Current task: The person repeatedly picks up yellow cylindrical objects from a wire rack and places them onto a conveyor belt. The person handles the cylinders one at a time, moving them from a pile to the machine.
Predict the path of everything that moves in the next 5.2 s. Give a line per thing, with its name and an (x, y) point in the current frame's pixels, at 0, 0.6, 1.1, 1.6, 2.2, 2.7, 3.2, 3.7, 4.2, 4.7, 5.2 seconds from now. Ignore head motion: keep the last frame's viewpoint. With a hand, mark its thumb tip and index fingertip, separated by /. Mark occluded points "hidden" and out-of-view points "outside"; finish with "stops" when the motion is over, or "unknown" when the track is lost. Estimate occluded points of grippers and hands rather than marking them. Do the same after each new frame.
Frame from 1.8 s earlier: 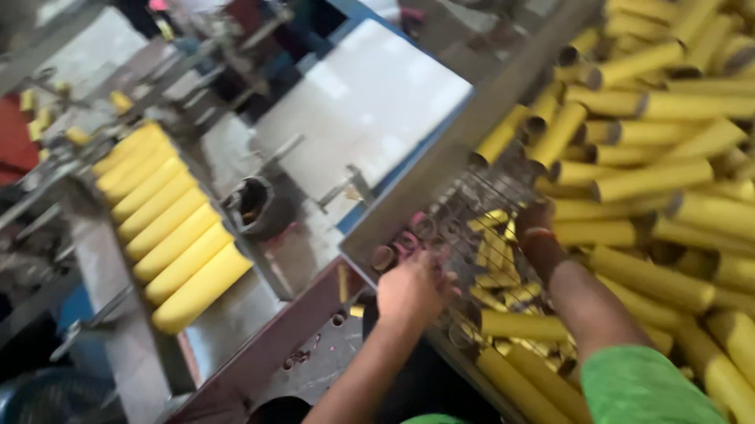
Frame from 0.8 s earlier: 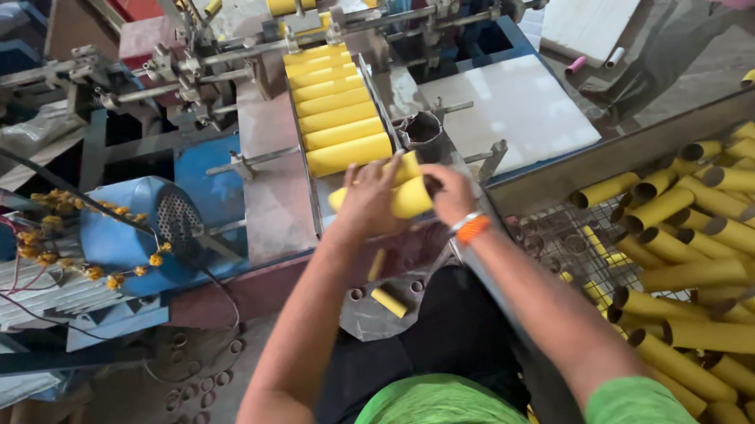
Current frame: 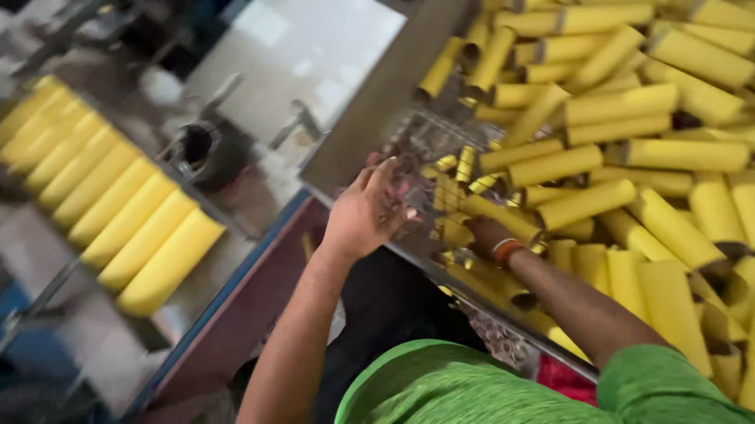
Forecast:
pair of yellow cardboard tubes: hidden hidden (488, 149) (262, 202) (183, 262) (137, 245) stops
yellow cardboard tube: hidden hidden hidden hidden hidden hidden hidden (484, 163) (248, 224) (171, 275) (123, 240)
yellow cardboard tube: hidden hidden hidden hidden hidden hidden hidden (509, 186) (341, 221) (251, 244) (193, 279)
left hand: (407, 213)/(391, 162) (417, 189)/(402, 166) (422, 190)/(403, 162) (312, 256)/(212, 170) (274, 242)/(234, 186) (450, 224)/(438, 191) (446, 212)/(436, 188) (441, 198)/(427, 168) (271, 253)/(227, 203) (181, 285)/(134, 263) (223, 287)/(185, 251)
right hand: (468, 243)/(464, 221) (472, 174)/(475, 174) (509, 125)/(500, 122) (313, 173)/(302, 157) (404, 175)/(401, 167) (541, 185)/(554, 176) (495, 194)/(490, 188) (506, 153)/(496, 151) (364, 172)/(351, 154) (263, 203)/(252, 198) (421, 168)/(417, 158)

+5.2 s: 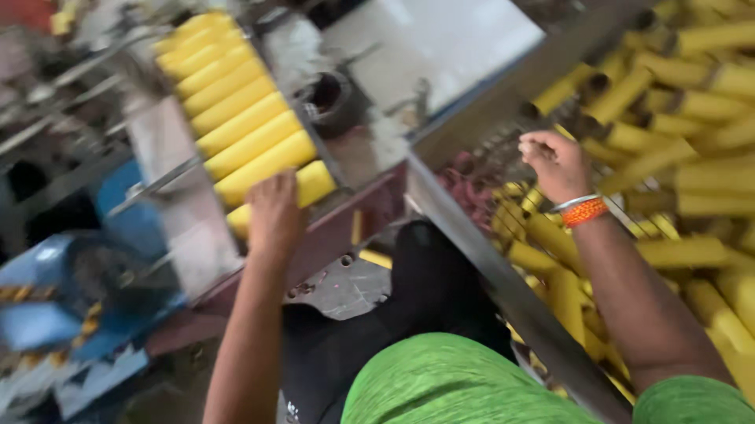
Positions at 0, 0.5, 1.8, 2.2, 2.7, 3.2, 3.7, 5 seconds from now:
yellow cardboard tube: (283, 198) (247, 156) stops
pair of yellow cardboard tubes: hidden hidden (399, 128) (284, 174) (269, 178) (246, 156) stops
pair of yellow cardboard tubes: hidden hidden hidden hidden hidden (617, 211) (626, 154) (318, 90)
left hand: (310, 210)/(290, 167) (505, 184)/(499, 141) (373, 203)/(304, 161) (284, 219)/(255, 174) (305, 219)/(276, 177) (523, 196)/(519, 162) (520, 186)/(503, 176) (476, 250)/(486, 213)
right hand: (522, 148)/(520, 138) (516, 222)/(517, 188) (448, 105)/(442, 87) (320, 160)/(304, 142) (484, 136)/(481, 123) (608, 210)/(619, 200) (653, 138)/(667, 113) (312, 46)/(301, 43)

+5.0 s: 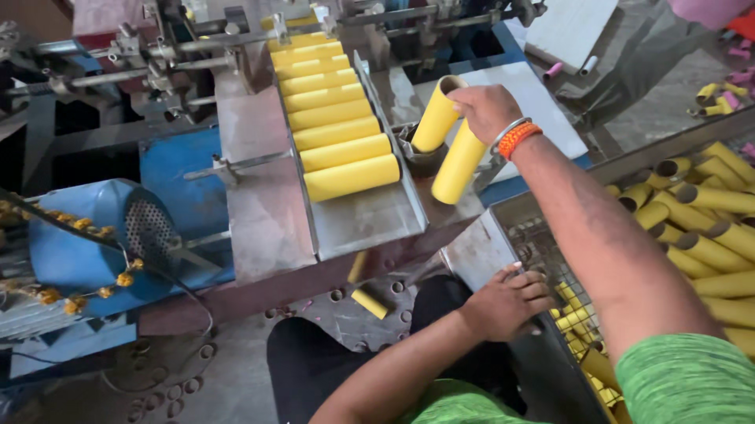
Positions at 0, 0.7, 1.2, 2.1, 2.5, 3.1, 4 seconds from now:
pair of yellow cardboard tubes: (449, 139) (395, 181) (366, 177) stops
pair of yellow cardboard tubes: hidden hidden hidden (600, 356) (624, 300) (595, 206) (350, 179)
left hand: (535, 333)/(557, 302) (532, 331)/(553, 298) (515, 351)/(534, 339) (529, 400)/(546, 370) (527, 395)/(532, 382) (517, 387)/(515, 383) (512, 374)/(504, 369)
right hand: (455, 103)/(446, 97) (428, 138)/(430, 112) (529, 200)/(537, 193) (666, 358)/(683, 342) (669, 295)/(683, 284) (662, 220)/(692, 197) (527, 399)/(526, 381)

